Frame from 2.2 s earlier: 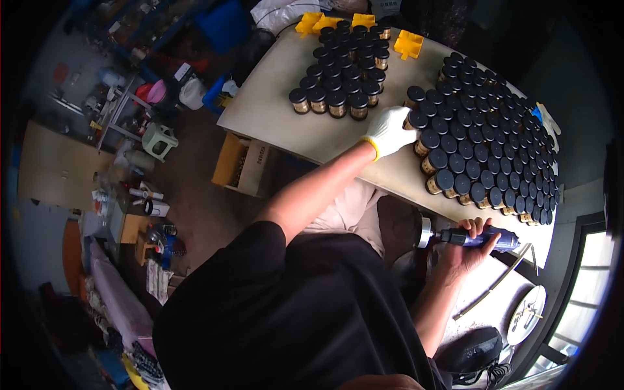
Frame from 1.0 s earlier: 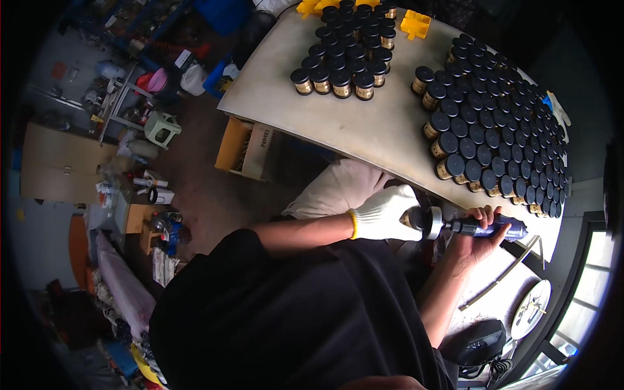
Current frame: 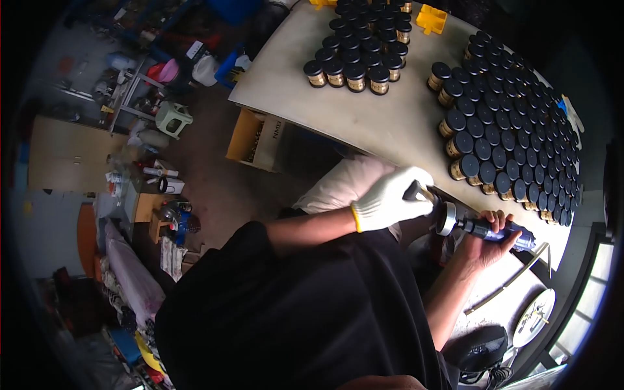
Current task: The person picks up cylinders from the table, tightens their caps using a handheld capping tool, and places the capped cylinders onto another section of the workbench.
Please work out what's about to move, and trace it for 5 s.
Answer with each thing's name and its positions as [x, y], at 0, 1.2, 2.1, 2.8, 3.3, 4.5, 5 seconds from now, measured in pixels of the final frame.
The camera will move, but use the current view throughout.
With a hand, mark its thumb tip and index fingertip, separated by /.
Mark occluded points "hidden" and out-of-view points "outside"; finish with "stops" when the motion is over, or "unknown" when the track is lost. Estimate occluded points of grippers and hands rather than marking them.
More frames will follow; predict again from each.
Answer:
gold cylinder with black caps: [420, 194] hidden [338, 87] stops
gold cylinder with black caps: hidden hidden [428, 213] [425, 221] [430, 215] [379, 96] [379, 96]
gold cylinder with black caps: [439, 76] [439, 76] [439, 76] [439, 76] [439, 76] [422, 101] [409, 131]
left hand: [425, 209]/[431, 185] [453, 95]/[444, 88] [428, 230]/[427, 211] [422, 239]/[413, 223] [433, 230]/[436, 211] [423, 114]/[416, 82] [419, 144]/[406, 128]

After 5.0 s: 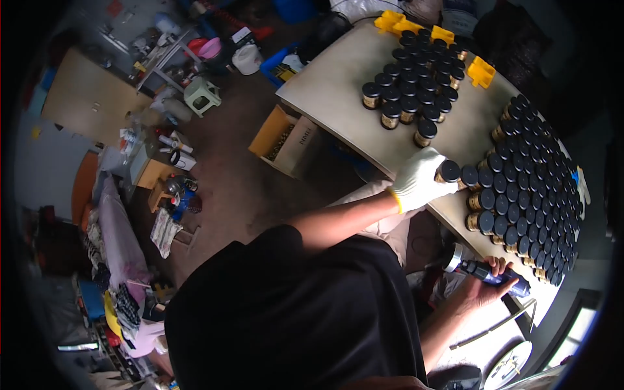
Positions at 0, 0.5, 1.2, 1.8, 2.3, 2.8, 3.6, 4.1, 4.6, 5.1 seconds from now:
gold cylinder with black caps: [446, 173] [442, 263] [445, 245] [448, 248] [448, 249] [448, 146] [463, 125] stops
gold cylinder with black caps: [467, 176] [467, 176] [467, 176] [467, 176] [467, 176] [467, 176] [461, 215] [448, 256] stops
left hand: [454, 187]/[447, 170] [437, 277]/[432, 259] [445, 258]/[455, 243] [452, 260]/[456, 245] [451, 258]/[457, 249] [444, 180]/[452, 162] [458, 234]/[459, 222] [438, 268]/[439, 254] [441, 269]/[442, 257] [441, 275]/[440, 260]

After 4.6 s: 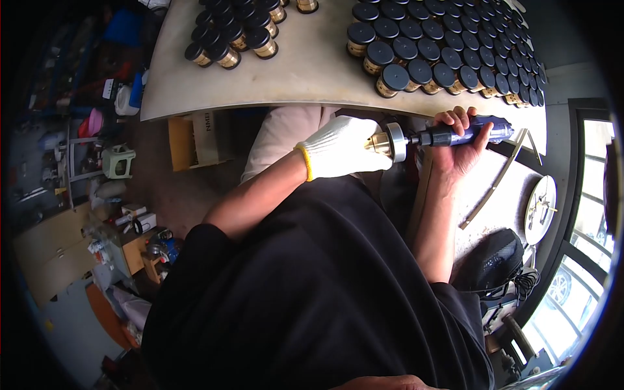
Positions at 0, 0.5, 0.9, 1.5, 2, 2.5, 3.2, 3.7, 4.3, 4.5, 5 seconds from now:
gold cylinder with black caps: [378, 143] [377, 147] [374, 149] [370, 134] [321, 71] outside stops
gold cylinder with black caps: [392, 81] [392, 81] [392, 81] [392, 81] [392, 81] [392, 81] [381, 87] [381, 143] [378, 152] [373, 140] [376, 147]
left hand: [379, 161]/[373, 147] [384, 168]/[372, 151] [380, 171]/[374, 156] [377, 144]/[375, 121] [331, 78]/[322, 50] [325, 15]/outside [390, 100]/[368, 87] [377, 159]/[362, 146] [385, 171]/[369, 167] [375, 162]/[364, 162] [388, 169]/[378, 165]

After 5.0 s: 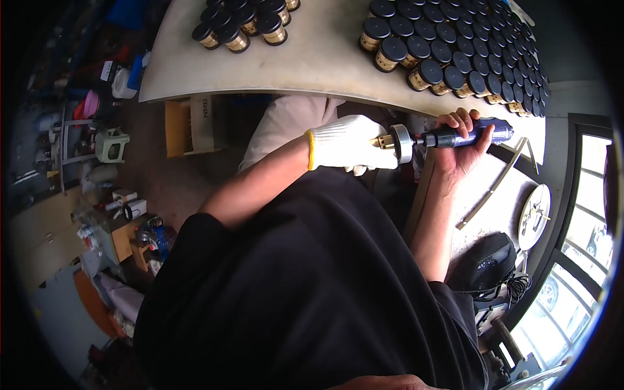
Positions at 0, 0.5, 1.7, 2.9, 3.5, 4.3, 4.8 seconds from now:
gold cylinder with black caps: [384, 142] [379, 140] [329, 10] outside stops
gold cylinder with black caps: [373, 33] [373, 33] [373, 33] [382, 140] [377, 129] [350, 82] outside
left hand: [396, 165]/[385, 160] [388, 156]/[382, 140] [336, 15]/outside [390, 155]/[377, 141] [382, 142]/[383, 119] [367, 93]/[361, 64] [343, 15]/[335, 4]

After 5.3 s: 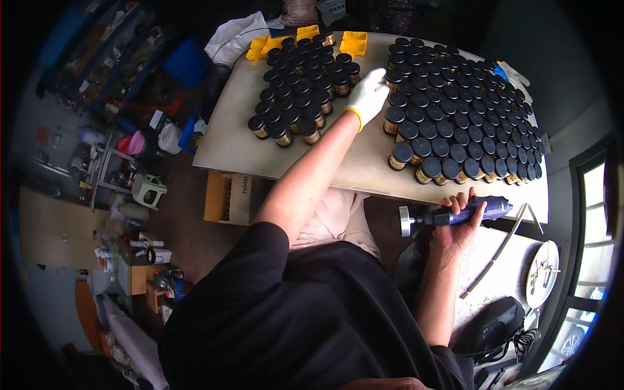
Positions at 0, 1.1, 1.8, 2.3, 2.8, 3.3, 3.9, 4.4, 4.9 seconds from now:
blue handheld capping tool: [455, 214] [456, 214] [455, 215] [455, 216] [460, 217] [468, 218] [456, 215] stops
gold cylinder with black caps: [392, 80] [356, 134] [358, 191] [397, 222] [386, 224] [384, 221] [368, 189] [340, 96] [340, 96]
gold cylinder with black caps: [393, 119] [393, 119] [393, 119] [393, 119] [393, 119] [393, 119] [393, 119] [385, 126] [393, 219]
left hand: [389, 83]/[385, 70] [377, 94]/[375, 84] [362, 206]/[360, 187] [397, 236]/[388, 223] [395, 237]/[397, 216] [397, 226]/[400, 213] [383, 197]/[381, 173] [391, 137]/[381, 121] [397, 235]/[397, 219]
right hand: [484, 204]/[473, 189] [485, 203]/[474, 188] [487, 208]/[474, 192] [485, 205]/[472, 199] [491, 210]/[478, 197] [488, 209]/[477, 204] [488, 207]/[475, 193] [487, 205]/[473, 193] [493, 210]/[479, 197]

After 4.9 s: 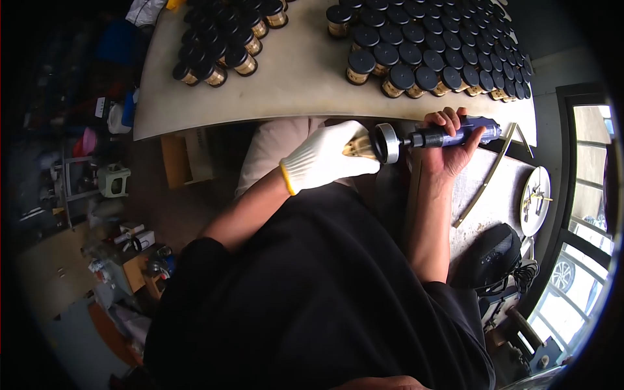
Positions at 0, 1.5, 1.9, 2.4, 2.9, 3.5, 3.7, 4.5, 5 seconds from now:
gold cylinder with black caps: [363, 146] [365, 139] [331, 105] [268, 32] stops
gold cylinder with black caps: [360, 66] [360, 66] [360, 66] [358, 65] [368, 146] [367, 150] [357, 141] [333, 101] outside
left hand: [370, 165]/[368, 145] [369, 151]/[365, 131] [345, 113]/[333, 81] [364, 77]/[355, 62] [375, 164]/[370, 145] [373, 165]/[363, 144] [360, 153]/[359, 126] [344, 106]/[337, 81] [350, 27]/[334, 17]

